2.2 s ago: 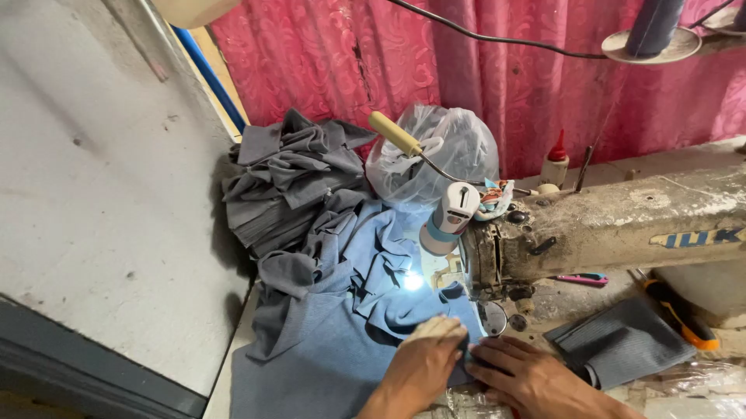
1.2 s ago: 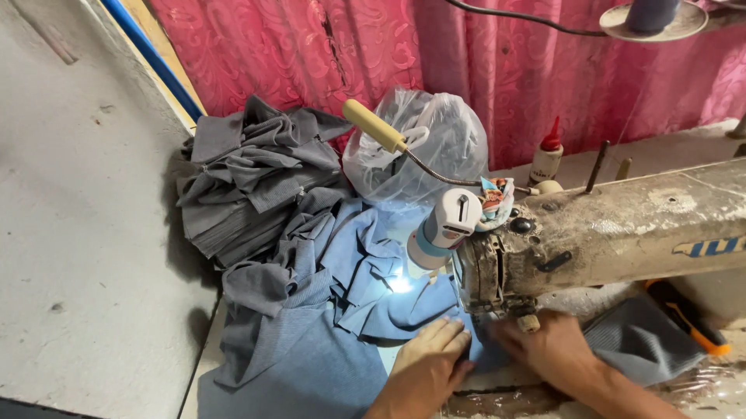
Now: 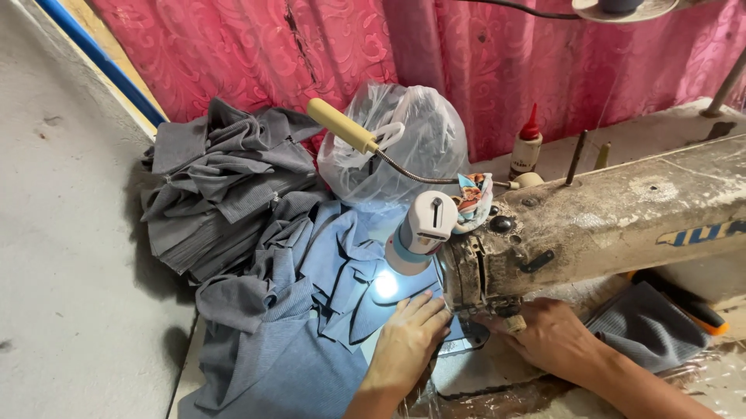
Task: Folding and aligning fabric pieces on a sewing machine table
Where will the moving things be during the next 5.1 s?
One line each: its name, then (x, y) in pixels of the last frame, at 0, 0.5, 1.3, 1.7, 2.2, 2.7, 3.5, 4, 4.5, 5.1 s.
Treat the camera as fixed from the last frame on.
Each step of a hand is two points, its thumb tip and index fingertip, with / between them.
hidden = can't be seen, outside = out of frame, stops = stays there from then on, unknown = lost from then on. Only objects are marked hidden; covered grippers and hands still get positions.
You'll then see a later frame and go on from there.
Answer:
gray ribbed fabric piece: (441, 320) (430, 317) (422, 325) stops
gray ribbed fabric piece: (647, 327) (615, 352) (657, 368) (614, 416) outside outside outside outside outside (483, 405)
left hand: (448, 329)/(451, 310) (428, 320)/(429, 305) (584, 351)/(580, 319) (554, 415)/(549, 391) (407, 391)/(407, 370) (424, 411)/(412, 380) outside/(415, 387) (414, 407)/(406, 387) outside/(408, 402) (459, 378)/(461, 354)
right hand: (492, 329)/(521, 333) (603, 298)/(600, 280) (713, 361)/(693, 337) (676, 400)/(648, 381) outside (493, 384)/(506, 375) (545, 342)/(544, 310) (507, 409)/(502, 381) outside/(514, 397) (492, 358)/(484, 325)

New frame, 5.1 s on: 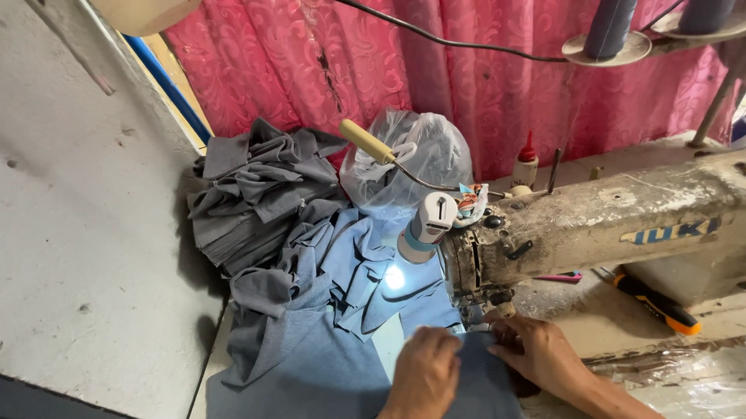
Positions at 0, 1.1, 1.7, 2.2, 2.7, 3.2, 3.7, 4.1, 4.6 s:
gray ribbed fabric piece: (480, 378) (484, 376) (478, 367) (468, 364) (460, 333) (439, 300) (440, 289) (441, 289) (431, 315)
left hand: (460, 361)/(462, 340) (472, 366)/(469, 336) (479, 399)/(470, 359) (465, 378)/(461, 331) (453, 335)/(451, 302) (441, 303)/(442, 271) (438, 281)/(430, 265) (430, 264)/(445, 248) (412, 286)/(424, 279)
right hand: (492, 349)/(484, 319) (490, 349)/(487, 320) (496, 389)/(491, 371) (491, 388)/(492, 384) (489, 360)/(485, 348) (495, 351)/(485, 312) (496, 346)/(482, 305) stops

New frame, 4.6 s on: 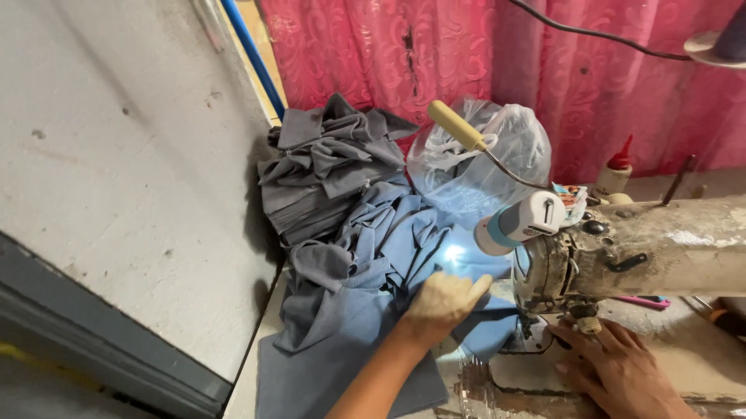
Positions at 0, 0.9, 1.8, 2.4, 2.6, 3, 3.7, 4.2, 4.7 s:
gray ribbed fabric piece: (487, 320) (491, 331) (489, 300) stops
gray ribbed fabric piece: (332, 372) (332, 372) (343, 373) (490, 406) (491, 401) (521, 409) outside (599, 388) outside
left hand: (474, 286)/(487, 281) (476, 354)/(479, 345) (404, 389)/(391, 391) outside outside (464, 417)/(445, 404) outside (564, 380)/(539, 355) outside/(535, 413)
right hand: (561, 366)/(550, 322) (564, 372)/(555, 327) (561, 366)/(551, 330) (577, 355)/(563, 338) (538, 400)/(531, 385) outside/(491, 395) (615, 407)/(605, 377) (646, 344)/(638, 306) (662, 395)/(636, 350)

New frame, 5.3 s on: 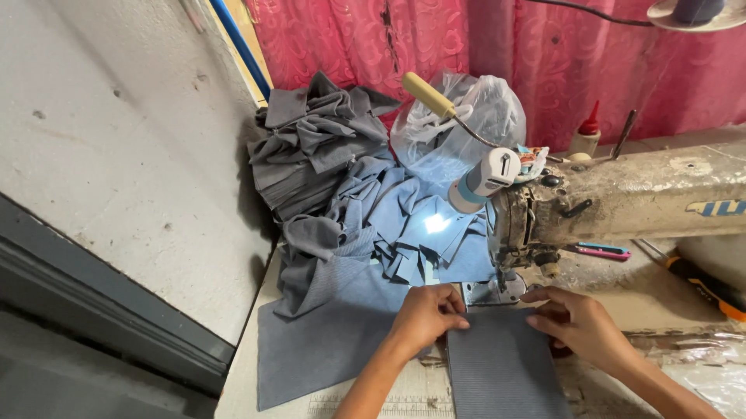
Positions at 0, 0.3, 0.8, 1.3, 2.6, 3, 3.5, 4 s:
gray ribbed fabric piece: (504, 364) (500, 352) (496, 339) (502, 329) (499, 309) (491, 288) (474, 268) (466, 267)
gray ribbed fabric piece: (324, 341) (324, 341) (324, 341) (324, 341) (324, 341) (324, 341) (324, 341) (339, 340)
left hand: (469, 326)/(462, 315) (464, 316)/(458, 307) (484, 314)/(483, 294) (499, 326)/(497, 297) (499, 339)/(497, 292) (489, 306)/(489, 265) (485, 276)/(486, 245) (407, 353)/(395, 337)
right hand: (529, 320)/(523, 304) (525, 305)/(524, 289) (521, 308)/(520, 294) (522, 315)/(520, 291) (534, 352)/(524, 336) (524, 314)/(515, 300) (524, 287)/(529, 269) (526, 290)/(534, 273)

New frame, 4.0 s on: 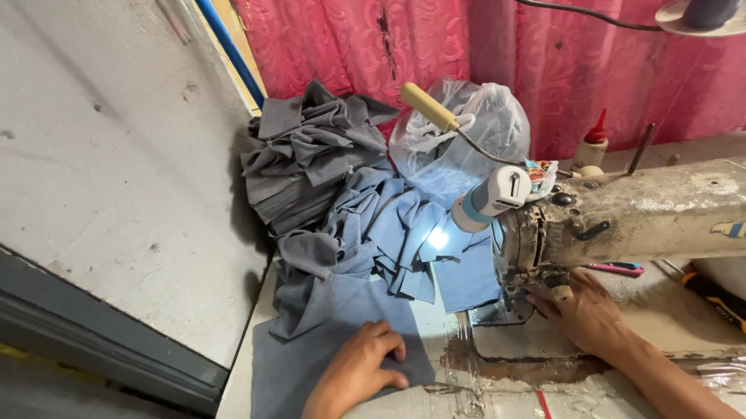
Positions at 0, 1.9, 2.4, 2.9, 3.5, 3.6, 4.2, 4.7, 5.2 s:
gray ribbed fabric piece: (338, 355) (450, 371) (473, 381) (468, 406) (566, 409) (576, 415) (595, 408) (539, 398) (508, 386)
left hand: (409, 375)/(396, 359) outside (455, 369)/(439, 353) outside outside outside outside (495, 385)/(484, 365) (463, 346)/(456, 332)

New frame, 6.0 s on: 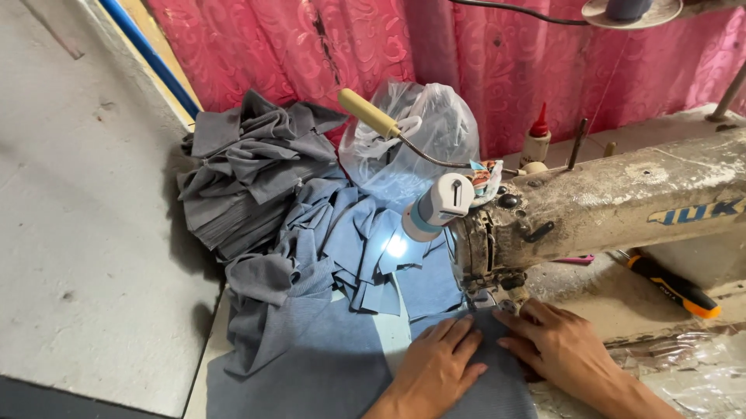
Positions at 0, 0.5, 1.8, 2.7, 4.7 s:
gray ribbed fabric piece: (490, 367) (487, 358) (466, 326) (425, 285) (425, 285)
left hand: (485, 366)/(481, 333) (483, 355)/(478, 323) (460, 337)/(457, 292) (381, 360)/(376, 340) (345, 407)/(331, 405)
right hand: (503, 343)/(496, 313) (503, 332)/(495, 304) (503, 350)/(495, 335) (507, 310)/(497, 284) (524, 269)/(523, 256)

